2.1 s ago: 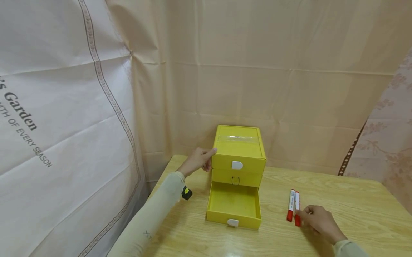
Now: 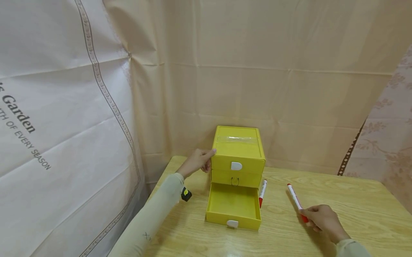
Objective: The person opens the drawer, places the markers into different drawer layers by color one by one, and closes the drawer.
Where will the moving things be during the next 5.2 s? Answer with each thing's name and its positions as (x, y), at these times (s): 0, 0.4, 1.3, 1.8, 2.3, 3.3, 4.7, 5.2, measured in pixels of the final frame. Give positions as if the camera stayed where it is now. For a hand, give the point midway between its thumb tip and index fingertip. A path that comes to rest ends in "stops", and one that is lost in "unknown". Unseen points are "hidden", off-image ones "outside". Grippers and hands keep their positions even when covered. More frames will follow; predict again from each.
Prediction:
white marker with red cap: (297, 203) (295, 201) (289, 202) (285, 203) (282, 204) (277, 204) (260, 204) (254, 202)
right hand: (301, 213) (298, 211) (293, 212) (290, 214) (288, 214) (283, 214) (267, 212) (262, 210)

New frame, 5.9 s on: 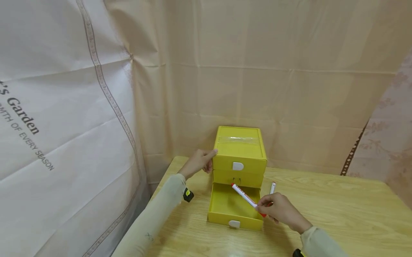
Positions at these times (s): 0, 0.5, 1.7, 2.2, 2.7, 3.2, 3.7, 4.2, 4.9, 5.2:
white marker with red cap: (248, 200) (244, 201) (236, 211) hidden hidden hidden hidden hidden hidden hidden
right hand: (256, 209) (252, 209) (247, 216) (247, 216) (251, 208) (257, 203) (265, 199) (272, 198) (273, 202) (272, 204)

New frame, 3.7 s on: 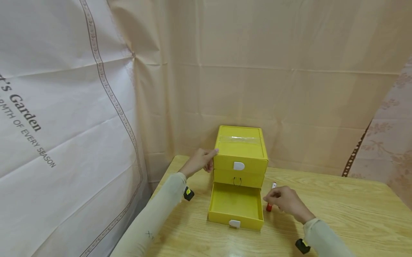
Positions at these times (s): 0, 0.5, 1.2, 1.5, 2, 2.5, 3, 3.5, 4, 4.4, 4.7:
white marker with red cap: (272, 197) (272, 197) (272, 195) (273, 196) (275, 196) (277, 197) (278, 194) (281, 194) (281, 194) (283, 195) (285, 197)
right hand: (266, 199) (273, 198) (273, 202) (273, 204) (275, 205) (277, 203) (279, 202) (281, 202) (282, 202) stops

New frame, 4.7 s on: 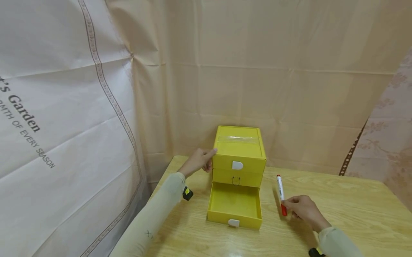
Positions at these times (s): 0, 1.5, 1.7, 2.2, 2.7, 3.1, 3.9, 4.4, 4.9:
white marker with red cap: (282, 196) (276, 200) (275, 200) (272, 200) (269, 201) (265, 200) (256, 197) (249, 199) (243, 201)
right hand: (282, 203) (278, 210) (277, 210) (274, 209) (272, 210) (268, 210) (261, 207) (255, 207) (250, 209)

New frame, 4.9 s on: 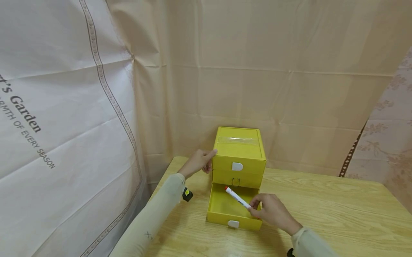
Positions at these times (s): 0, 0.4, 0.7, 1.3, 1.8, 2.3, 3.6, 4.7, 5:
white marker with red cap: (243, 202) (239, 204) (237, 206) (236, 209) (235, 212) hidden hidden hidden hidden
right hand: (250, 210) (247, 212) (246, 214) (244, 215) (244, 216) (246, 211) (250, 221) (244, 232) (242, 231)

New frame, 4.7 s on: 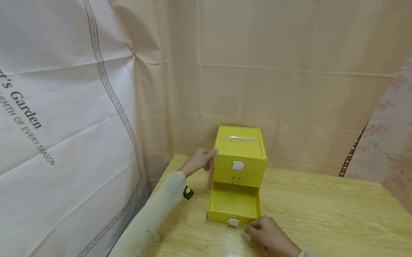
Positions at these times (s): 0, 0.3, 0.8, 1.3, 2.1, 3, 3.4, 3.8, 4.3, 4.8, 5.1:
yellow drawer with white tab: (234, 207) (234, 207) (234, 207) (235, 207) (235, 205) (235, 201) (235, 198) (235, 197) (235, 195) stops
right hand: (245, 231) (242, 230) (237, 227) (236, 228) (236, 222) (237, 217) (237, 212) (237, 210) (237, 206) (237, 202) (237, 201)

